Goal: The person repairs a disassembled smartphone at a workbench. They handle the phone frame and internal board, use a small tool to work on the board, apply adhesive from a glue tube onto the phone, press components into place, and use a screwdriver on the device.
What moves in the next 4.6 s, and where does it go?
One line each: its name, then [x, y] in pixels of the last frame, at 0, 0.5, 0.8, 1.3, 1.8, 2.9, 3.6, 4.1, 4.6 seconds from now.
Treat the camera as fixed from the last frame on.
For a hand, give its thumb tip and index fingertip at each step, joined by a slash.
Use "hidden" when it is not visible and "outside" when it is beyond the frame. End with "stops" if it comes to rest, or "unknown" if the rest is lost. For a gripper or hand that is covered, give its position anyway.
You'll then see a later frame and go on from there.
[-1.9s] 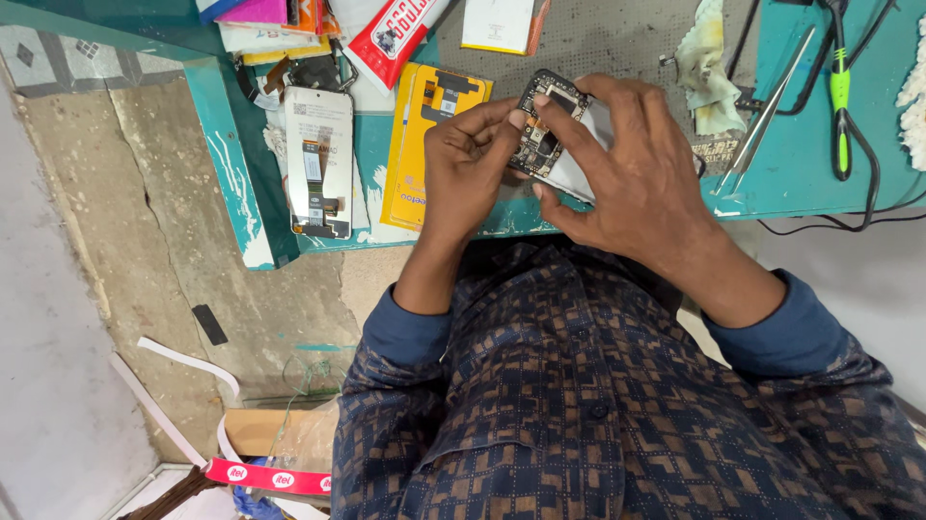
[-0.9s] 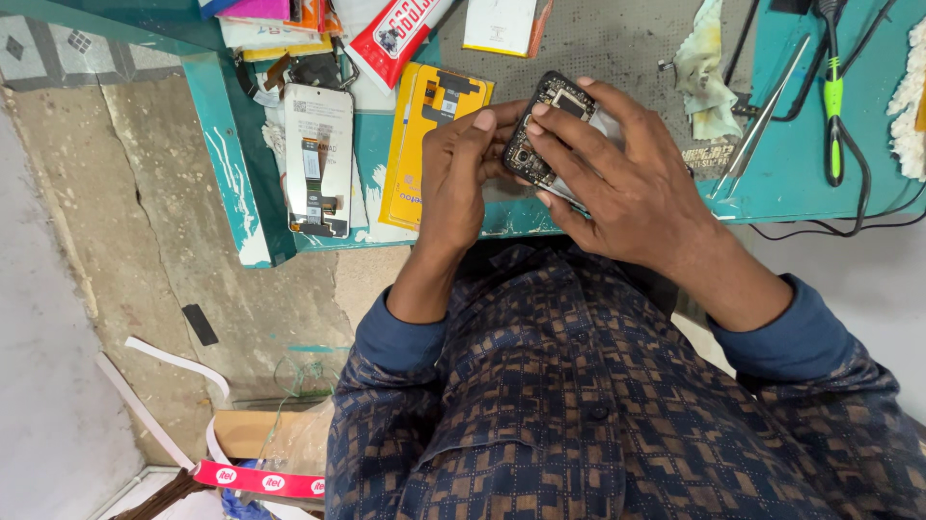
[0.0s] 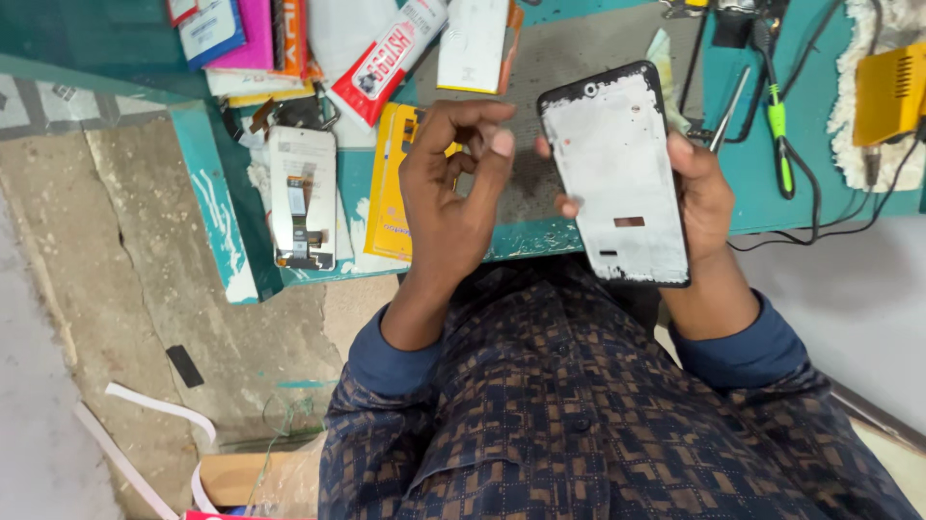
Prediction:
disassembled smartphone frame: [615, 176] [626, 189] [611, 188] [567, 168] [574, 186] [567, 187] [561, 189] [548, 172] [550, 164]
left hand: [508, 138]/[511, 114] [554, 131]/[568, 102] [544, 134]/[549, 99] [467, 158]/[473, 131] [506, 167]/[512, 149] [491, 153]/[498, 141] [522, 170]/[516, 139] [494, 211]/[464, 166] [516, 206]/[509, 178]
right hand: [670, 145]/[589, 98] [689, 136]/[619, 126] [661, 143]/[586, 121] [528, 200]/[520, 134] [530, 224]/[533, 173] [543, 225]/[552, 159] [545, 232]/[562, 162] [542, 224]/[525, 153] [797, 119]/[800, 114]

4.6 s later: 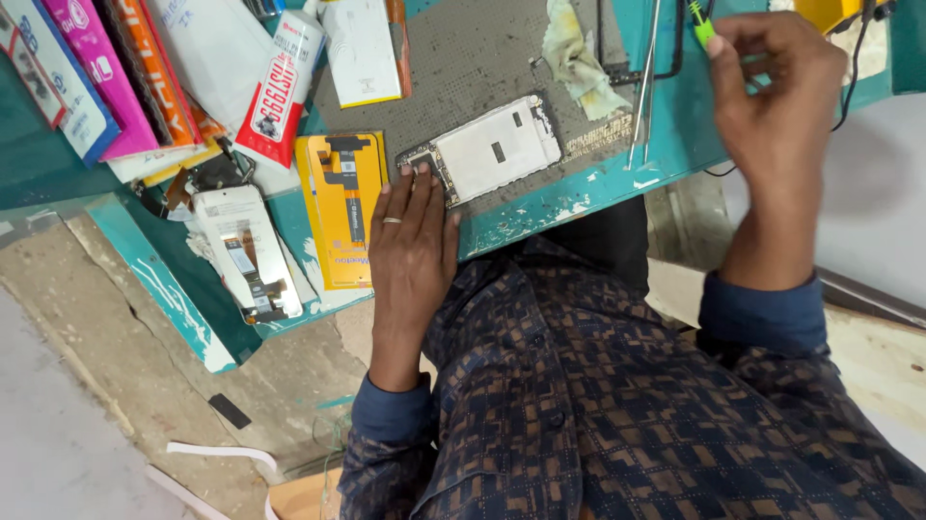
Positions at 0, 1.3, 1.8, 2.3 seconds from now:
metal tweezers: [647, 79] [715, 47] [733, 57] [711, 47]
right hand: [719, 41]/[720, 35] [718, 83]/[741, 63] [733, 94]/[760, 69] [708, 79]/[738, 67]

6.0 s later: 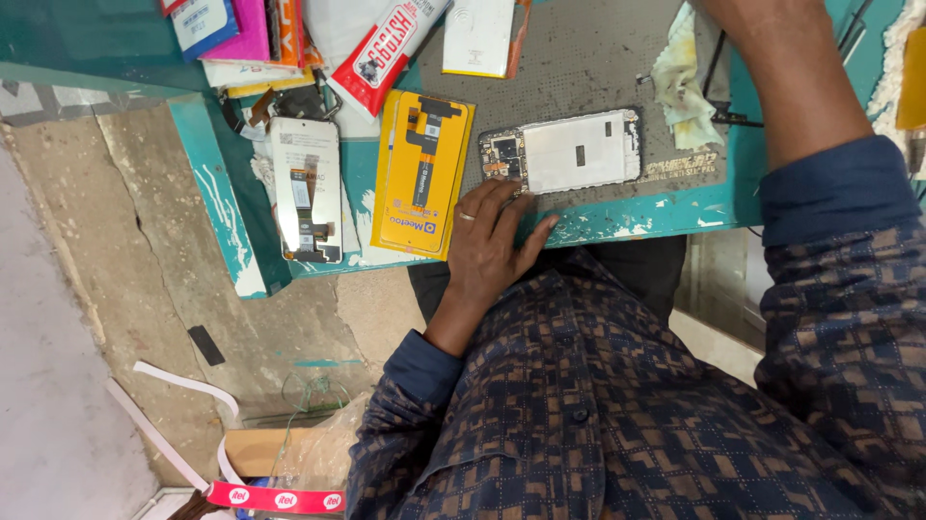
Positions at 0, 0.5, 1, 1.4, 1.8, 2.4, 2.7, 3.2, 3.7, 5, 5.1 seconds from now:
red precision screwdriver: hidden hidden hidden [574, 226] [571, 219] [600, 146] [673, 41] [634, 198] [628, 194] [527, 144] [528, 144]
left hand: [550, 219]/[528, 198] [551, 218]/[529, 196] [551, 221]/[547, 206] [542, 229]/[553, 220] [542, 221]/[550, 209] [537, 191]/[544, 184] [513, 212]/[519, 206] [546, 233]/[550, 225] [545, 238]/[549, 231] [510, 185]/[513, 152] [511, 183]/[514, 148]

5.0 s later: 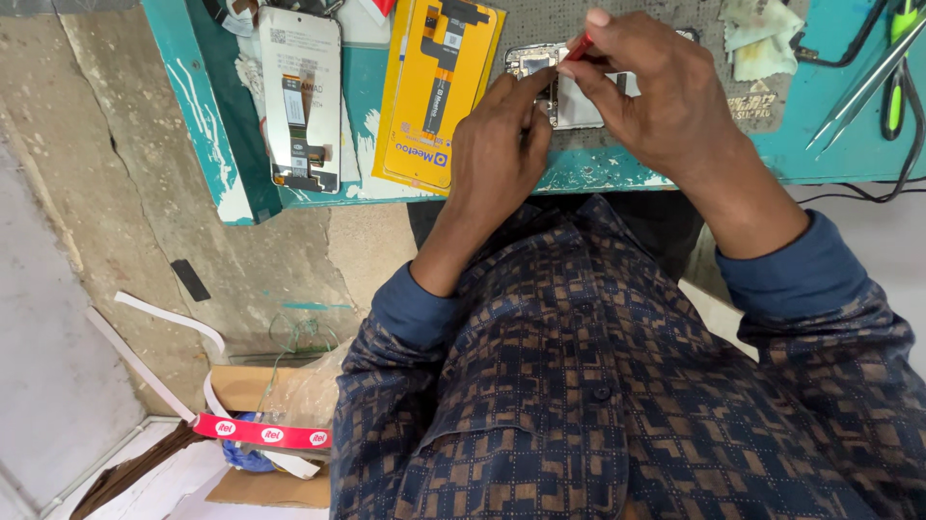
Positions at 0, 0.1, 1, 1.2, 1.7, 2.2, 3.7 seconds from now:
red precision screwdriver: [577, 51] [578, 51] [572, 91] [572, 92] [562, 94] [549, 88] [558, 96]
left hand: [539, 112]/[547, 71] [540, 110]/[549, 67] [542, 143]/[550, 95] [542, 140]/[550, 96] [531, 145]/[531, 95] [520, 151]/[515, 101] [525, 156]/[524, 106]
right hand: [571, 69]/[596, 28] [573, 68]/[594, 28] [562, 106]/[587, 70] [561, 108]/[585, 70] [562, 111]/[561, 75] [563, 113]/[566, 80] [556, 114]/[565, 89]

